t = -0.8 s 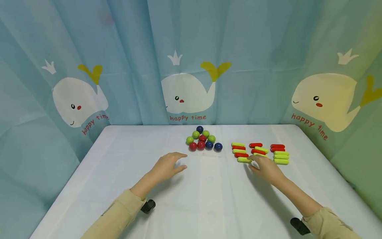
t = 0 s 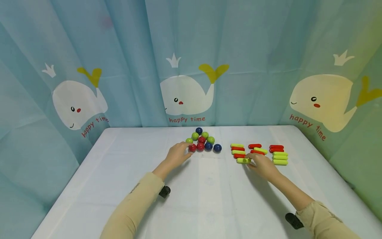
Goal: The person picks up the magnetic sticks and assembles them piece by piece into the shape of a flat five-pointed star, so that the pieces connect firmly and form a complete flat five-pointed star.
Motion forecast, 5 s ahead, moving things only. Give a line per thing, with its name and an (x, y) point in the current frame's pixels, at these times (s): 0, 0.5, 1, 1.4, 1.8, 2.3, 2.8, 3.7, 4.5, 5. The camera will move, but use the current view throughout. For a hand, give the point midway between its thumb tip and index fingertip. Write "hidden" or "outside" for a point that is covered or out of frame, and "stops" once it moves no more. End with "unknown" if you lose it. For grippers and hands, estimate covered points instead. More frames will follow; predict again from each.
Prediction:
yellow-green magnetic stick: (244, 161) (243, 161) (243, 162) (243, 162) (243, 162) (242, 161) (230, 162) (242, 164) (245, 165) (240, 174)
left hand: (199, 150) (200, 149) (203, 151) (203, 152) (203, 151) (202, 150) (210, 158) (215, 163) (253, 166) (247, 172)
right hand: (254, 162) (254, 163) (254, 164) (254, 164) (253, 165) (252, 165) (239, 164) (257, 162) (278, 156) (271, 155)

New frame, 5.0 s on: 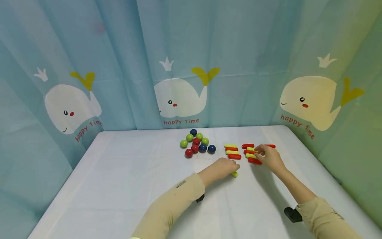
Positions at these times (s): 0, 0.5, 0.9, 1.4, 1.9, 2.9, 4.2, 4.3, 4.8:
yellow-green magnetic stick: (234, 173) (222, 181) (205, 183) (177, 179) (165, 181) (175, 178) (189, 165) stops
green magnetic ball: (205, 141) (205, 141) (205, 141) (205, 141) (205, 141) (208, 136) (203, 150) (201, 152) (197, 156)
left hand: (241, 171) (228, 182) (213, 186) (187, 181) (175, 183) (184, 179) (198, 167) stops
right hand: (263, 154) (250, 154) (231, 148) (219, 141) (214, 139) (214, 135) (210, 149) (209, 151) (205, 155)

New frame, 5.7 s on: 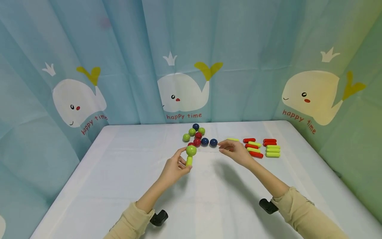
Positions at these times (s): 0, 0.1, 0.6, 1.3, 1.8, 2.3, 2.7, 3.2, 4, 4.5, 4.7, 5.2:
yellow-green magnetic stick: (189, 161) (188, 162) (187, 163) (185, 171) (184, 172) (183, 172) (183, 173) (183, 174) (184, 173) (180, 173) (177, 174) (172, 174)
green magnetic ball: (191, 151) (191, 151) (188, 153) (182, 156) (181, 157) (181, 158) (181, 158) (182, 159) (182, 159) (177, 159) (174, 159) (166, 161)
yellow-green magnetic stick: (233, 146) (233, 146) (233, 146) (231, 146) (232, 146) (230, 145) (225, 145) (213, 148) (193, 155) (187, 154) (184, 154) (177, 154)
left hand: (198, 158) (197, 156) (194, 157) (193, 157) (191, 157) (190, 159) (191, 158) (191, 159) (192, 159) (186, 159) (183, 160) (176, 161)
right hand: (226, 149) (232, 147) (241, 145) (240, 147) (240, 147) (238, 145) (233, 146) (219, 149) (200, 154) (193, 153) (191, 152) (190, 141)

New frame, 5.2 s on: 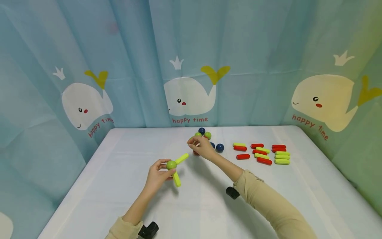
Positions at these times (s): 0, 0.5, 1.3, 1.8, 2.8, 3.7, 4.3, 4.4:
yellow-green magnetic stick: (177, 179) (176, 179) (176, 179) (177, 179) (181, 181) (184, 181) (192, 188) (193, 190)
green magnetic ball: (171, 165) (170, 165) (170, 165) (172, 166) (176, 167) (178, 168) (183, 177) (184, 179)
yellow-green magnetic stick: (182, 159) (180, 158) (181, 158) (182, 158) (187, 160) (189, 162) (191, 168) (192, 171)
green magnetic ball: (192, 142) (192, 142) (190, 143) (191, 142) (201, 148) (200, 155) (199, 159) (199, 161)
left hand: (181, 165) (179, 166) (179, 165) (181, 165) (186, 166) (188, 167) (192, 177) (193, 180)
right hand: (195, 145) (197, 139) (196, 144) (196, 143) (207, 145) (206, 155) (206, 158) (206, 160)

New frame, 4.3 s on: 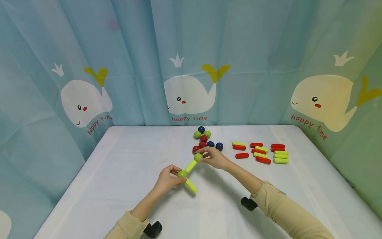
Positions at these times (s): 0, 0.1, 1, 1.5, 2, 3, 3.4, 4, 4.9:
green magnetic ball: (182, 175) (183, 178) (185, 185) (183, 184) (184, 184) (184, 185) (184, 185) (184, 184) (182, 181)
green magnetic ball: (198, 157) (198, 160) (195, 164) (193, 164) (193, 165) (194, 165) (194, 165) stops
yellow-green magnetic stick: (239, 143) (239, 143) (239, 143) (239, 143) (239, 143) (237, 142) (237, 142) (236, 141) (230, 151)
left hand: (191, 176) (192, 178) (199, 172) (197, 170) (199, 170) (199, 171) (199, 171) (199, 170) (197, 168)
right hand: (205, 157) (205, 159) (205, 161) (225, 152) (244, 142) (245, 143) (245, 143) (244, 142) (238, 152)

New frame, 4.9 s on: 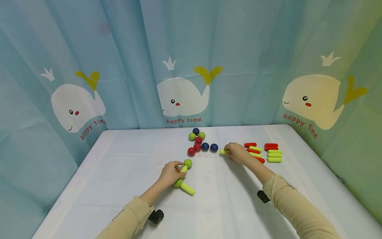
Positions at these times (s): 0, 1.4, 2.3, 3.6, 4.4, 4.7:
yellow-green magnetic stick: (187, 189) (185, 188) (185, 182) (183, 178) (181, 185) hidden
green magnetic ball: (178, 183) hidden hidden hidden hidden (169, 175)
yellow-green magnetic stick: (183, 171) (182, 171) (180, 166) (178, 162) (178, 167) (178, 168)
green magnetic ball: (187, 164) (186, 164) (183, 160) (181, 156) (184, 161) (184, 161)
red magnetic ball: (191, 152) (191, 152) (197, 159) (193, 182) (189, 191) (189, 191)
left hand: (192, 169) (192, 189) (193, 183) (190, 179) (190, 185) (197, 190)
right hand: (233, 152) (213, 144) (203, 160) (203, 180) (241, 156) (243, 157)

